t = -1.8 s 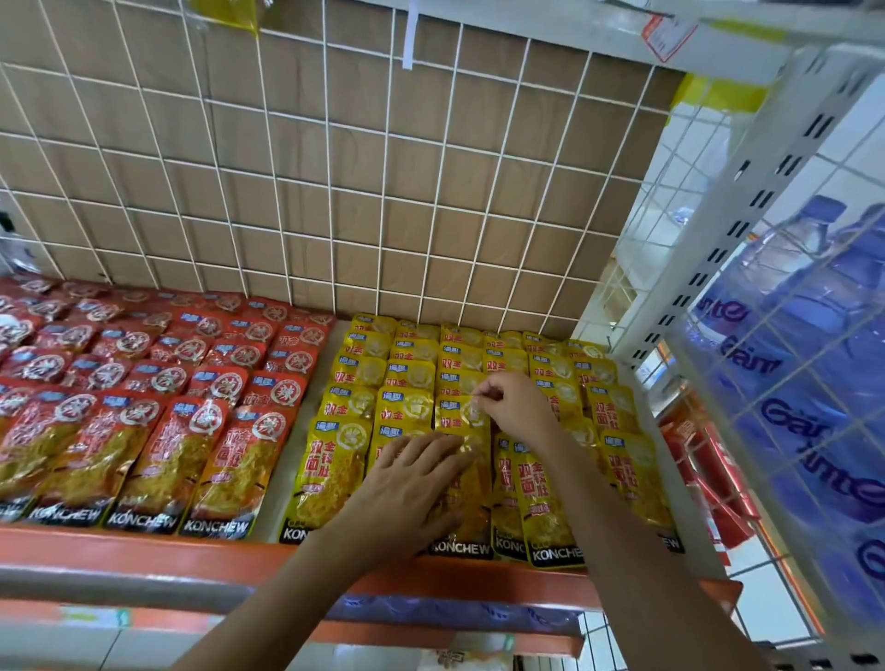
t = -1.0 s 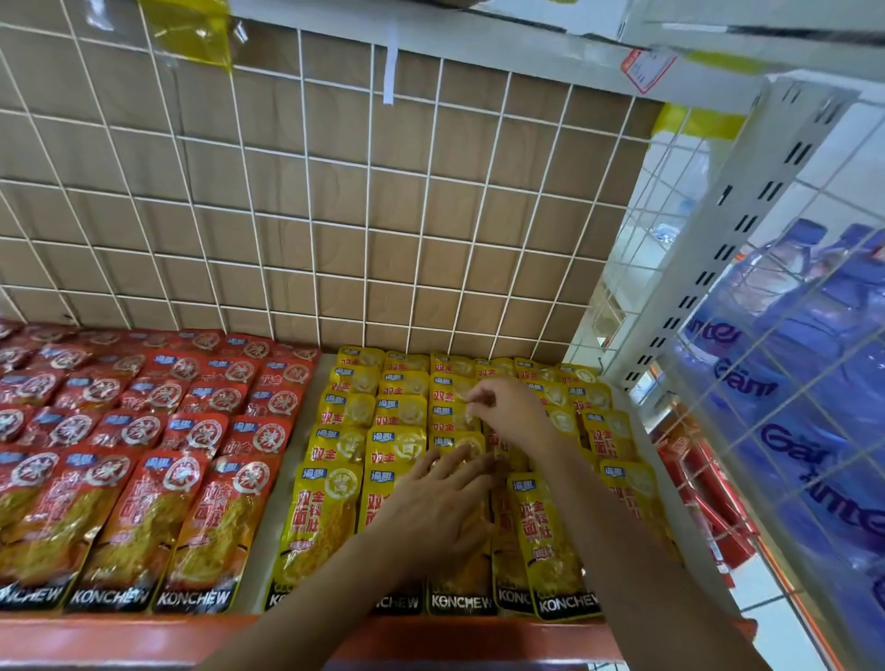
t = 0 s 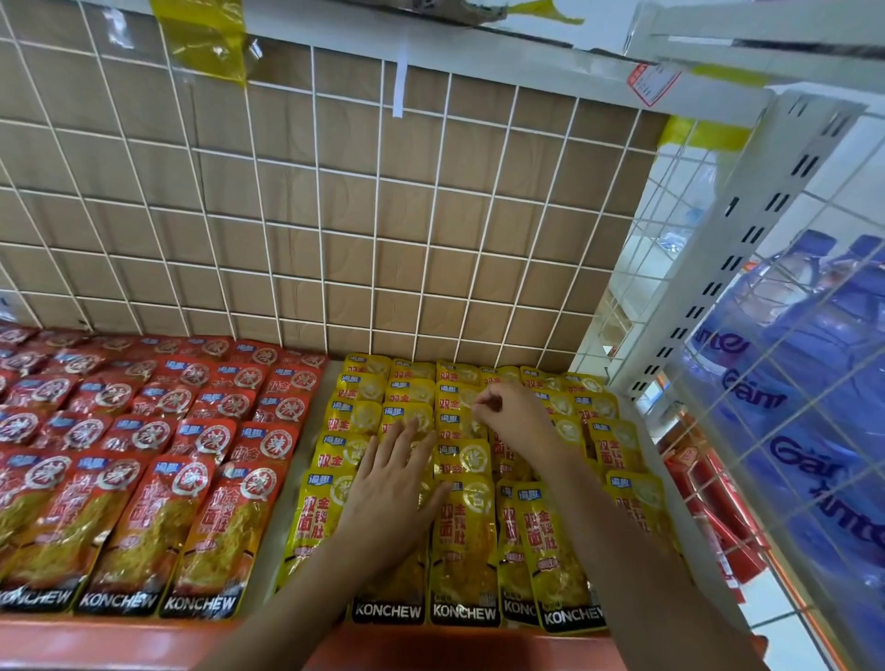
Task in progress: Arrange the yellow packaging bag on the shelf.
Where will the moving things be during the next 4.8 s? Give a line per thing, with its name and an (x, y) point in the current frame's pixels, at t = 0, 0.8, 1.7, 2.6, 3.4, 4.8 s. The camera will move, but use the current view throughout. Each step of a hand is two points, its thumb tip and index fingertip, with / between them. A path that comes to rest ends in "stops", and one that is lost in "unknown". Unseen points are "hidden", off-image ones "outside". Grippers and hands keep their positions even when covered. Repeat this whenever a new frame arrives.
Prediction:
yellow KONCHEW snack bag: (555, 558) (555, 558) (555, 558) (577, 547) (637, 543) (631, 557)
yellow KONCHEW snack bag: (514, 553) (514, 553) (514, 553) (528, 547) (554, 549) (559, 511)
left hand: (453, 485)/(437, 415) (462, 475)/(448, 447) (515, 500)/(524, 452) (555, 551)/(544, 462) (564, 621)/(556, 470) (552, 542)/(546, 456)
right hand: (470, 403)/(472, 406) (422, 401)/(429, 405) (557, 477)/(562, 463) (588, 492)/(601, 493) (630, 483)/(636, 468) (553, 449)/(556, 410)

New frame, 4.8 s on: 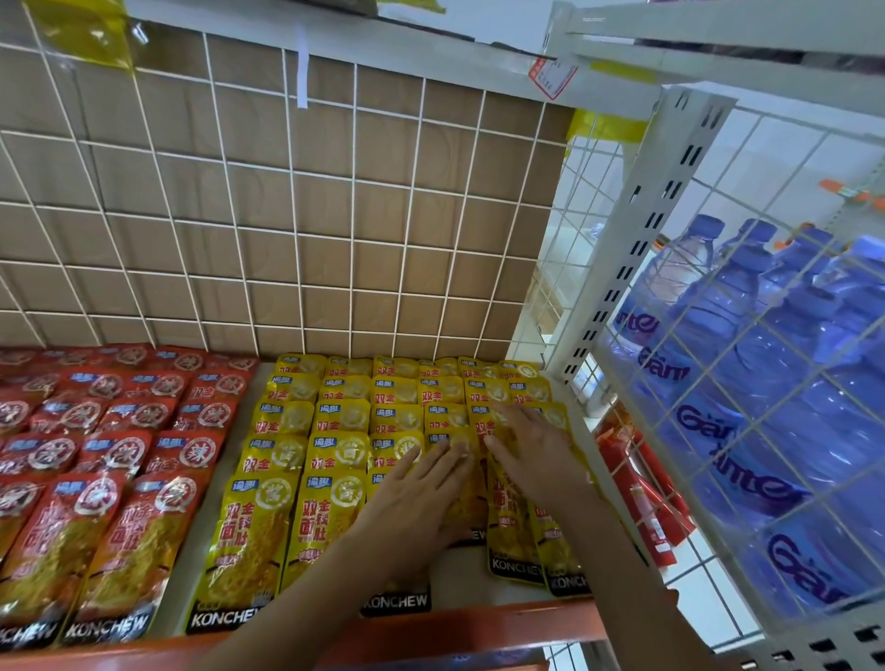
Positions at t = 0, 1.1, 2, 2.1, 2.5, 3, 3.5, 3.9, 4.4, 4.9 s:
yellow KONCHEW snack bag: (557, 537) (557, 537) (557, 537) (557, 537) (564, 530) (564, 524) (474, 523) (467, 532) stops
yellow KONCHEW snack bag: (460, 488) (461, 490) (452, 449) stops
left hand: (480, 523)/(478, 441) (479, 530)/(473, 475) (471, 525)/(470, 475) (472, 517)/(471, 474) (463, 510)/(469, 471) (459, 518)/(459, 476) (440, 503)/(442, 461) (459, 564)/(459, 501) (471, 592)/(465, 516) (480, 572)/(473, 510)
right hand: (485, 434)/(488, 396) (443, 398)/(445, 403) (496, 378)/(490, 385) (510, 390)/(505, 393) (517, 479)/(540, 433) (554, 469)/(561, 469) (463, 457)/(472, 459) (482, 463)/(472, 450) (467, 437)/(459, 418) (482, 448)/(493, 444)

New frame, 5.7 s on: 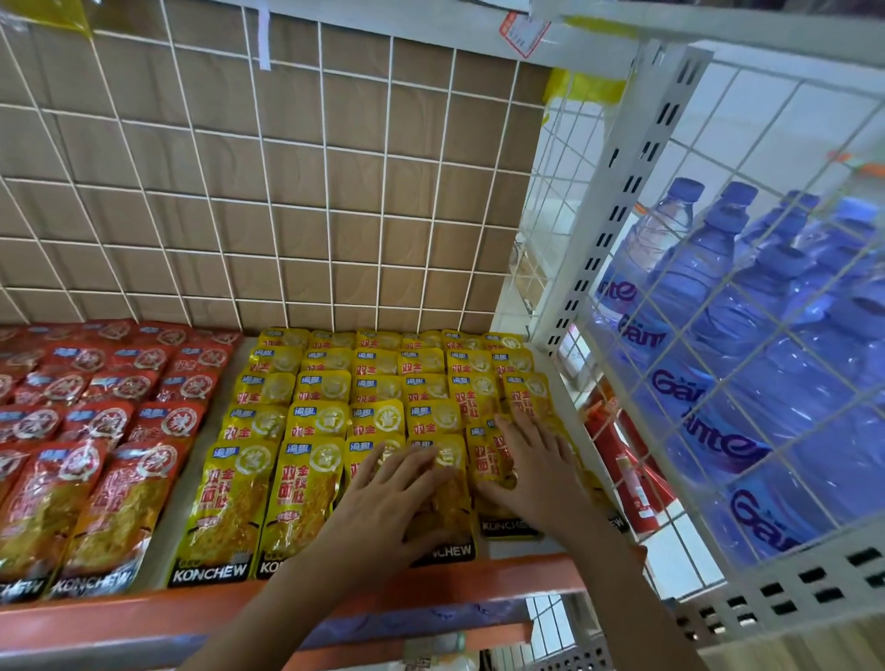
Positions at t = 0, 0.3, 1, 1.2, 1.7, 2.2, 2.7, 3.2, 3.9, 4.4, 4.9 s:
left hand: (453, 524)/(450, 471) (450, 536)/(452, 474) (443, 533)/(451, 471) (444, 534)/(451, 470) (444, 537)/(451, 478) (439, 462)/(434, 418) (427, 382)/(411, 341) (432, 381)/(417, 340) stops
right hand: (467, 474)/(496, 405) (474, 468)/(493, 405) (426, 400)/(432, 402) (429, 402)/(437, 405) (428, 404)/(436, 407) (464, 387)/(464, 378) (444, 400)/(446, 368) (439, 399)/(437, 369) (439, 371)/(441, 364) (435, 366)/(443, 369) (435, 364)/(443, 368)

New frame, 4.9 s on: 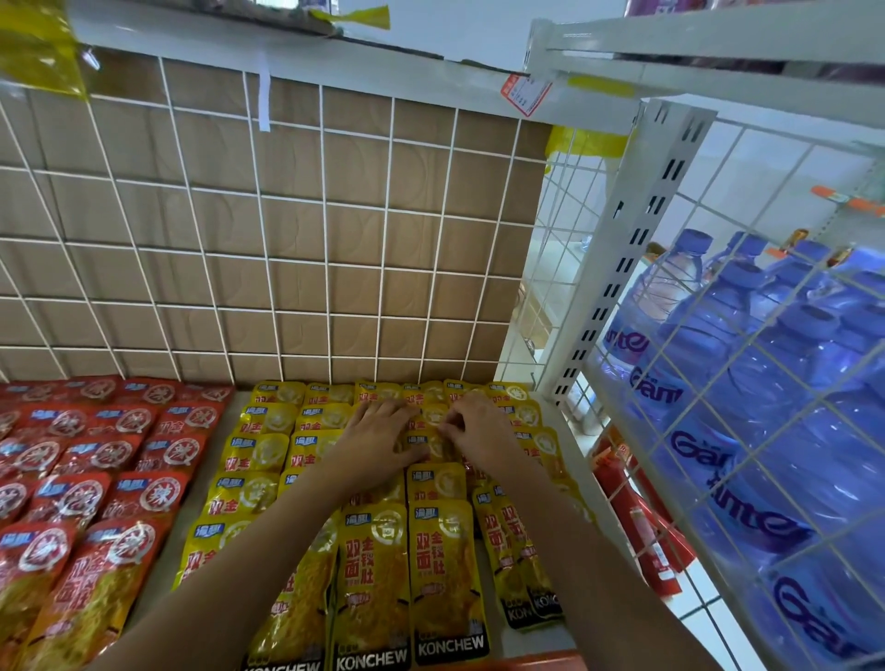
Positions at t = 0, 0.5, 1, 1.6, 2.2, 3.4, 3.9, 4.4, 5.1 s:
yellow KONCHEW snack bag: (499, 556) (499, 556) (499, 556) (513, 556) (512, 542) (511, 527) (508, 536) stops
left hand: (430, 440)/(421, 400) (469, 483)/(469, 441) (487, 535)/(496, 470) (527, 606)/(500, 554) (519, 558)/(524, 490) (534, 561)/(520, 479) (523, 560)/(515, 478) (521, 566)/(513, 478) (521, 569)/(515, 482)
right hand: (438, 420)/(446, 422) (531, 460)/(529, 438) (513, 552)/(554, 462) (526, 524)/(552, 481) (535, 519)/(553, 479) (533, 528)/(555, 480) (543, 484)/(557, 452) (478, 452)/(473, 412) (520, 430)/(517, 402)

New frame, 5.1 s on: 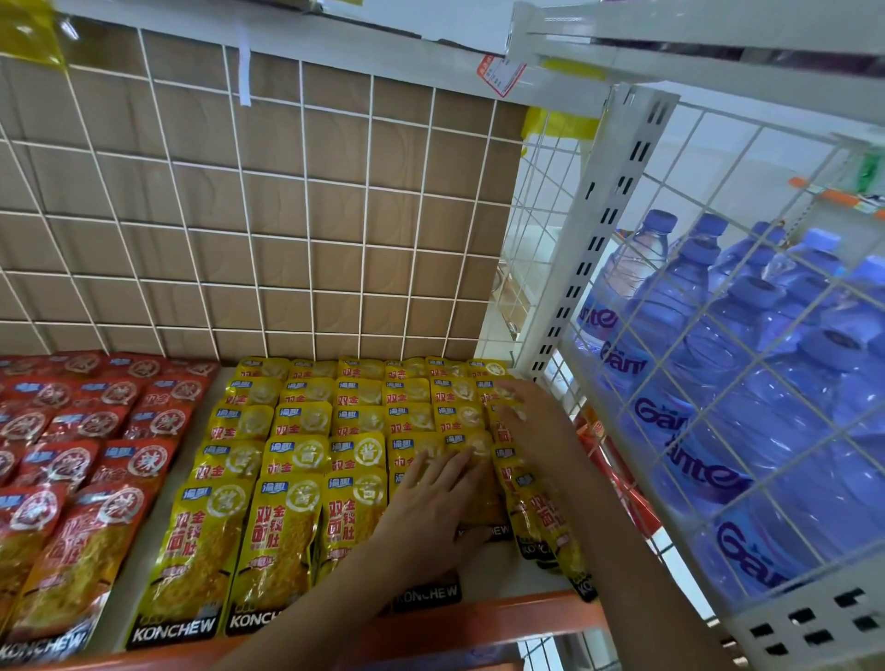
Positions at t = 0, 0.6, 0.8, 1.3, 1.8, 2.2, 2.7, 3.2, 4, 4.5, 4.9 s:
yellow KONCHEW snack bag: (552, 528) (550, 513) (553, 512) (524, 508) (463, 502) (489, 526) (491, 530) (489, 530) stops
yellow KONCHEW snack bag: hidden hidden hidden hidden (526, 491) (544, 494) (540, 495) (538, 497) (540, 507) stops
left hand: (493, 525)/(490, 448) (492, 522)/(489, 448) (494, 531)/(490, 452) (498, 471)/(490, 419) (458, 463)/(450, 416) (488, 476)/(484, 433) (491, 545)/(500, 502) (490, 569)/(496, 521) (492, 447)/(491, 403) (510, 411)/(487, 369) (508, 417)/(488, 370)
right hand: (496, 400)/(494, 375) (525, 513)/(558, 459) (529, 515)/(559, 456) (524, 470)/(526, 451) (498, 512)/(534, 449) (522, 512)/(553, 456) (520, 507)/(548, 456) (514, 509)/(543, 454) (534, 427)/(548, 411) (523, 411)/(528, 416) (521, 410)/(527, 413)

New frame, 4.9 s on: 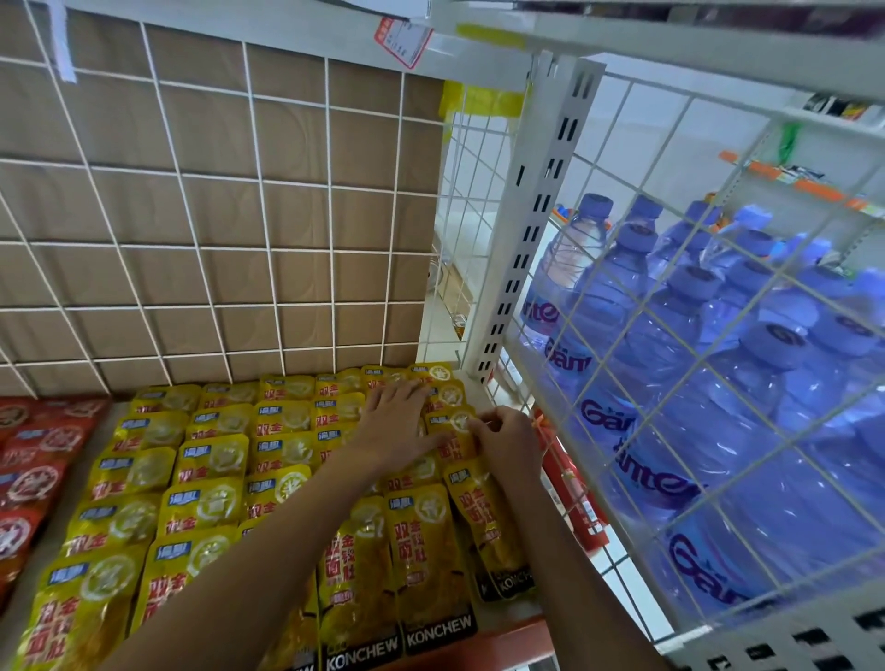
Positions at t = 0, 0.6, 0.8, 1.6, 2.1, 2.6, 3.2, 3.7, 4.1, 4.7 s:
yellow KONCHEW snack bag: (488, 524) (488, 524) (488, 524) (497, 524) (548, 540) (548, 559) (520, 530) (487, 545) stops
left hand: (453, 427)/(430, 376) (452, 427)/(429, 376) (452, 426)/(430, 376) (457, 519)/(441, 443) (465, 506)/(461, 448) (462, 457)/(469, 445) (446, 437)/(450, 427) (447, 437)/(453, 431) (447, 437)/(452, 433) (446, 428)/(450, 427)
right hand: (467, 418)/(475, 419) (469, 416)/(473, 420) (470, 416)/(474, 419) (469, 499)/(498, 479) (543, 492)/(546, 495) (543, 513)/(546, 510) (512, 486)/(513, 489) (481, 496)/(494, 477) (482, 496)/(497, 478) (493, 495)/(512, 470)

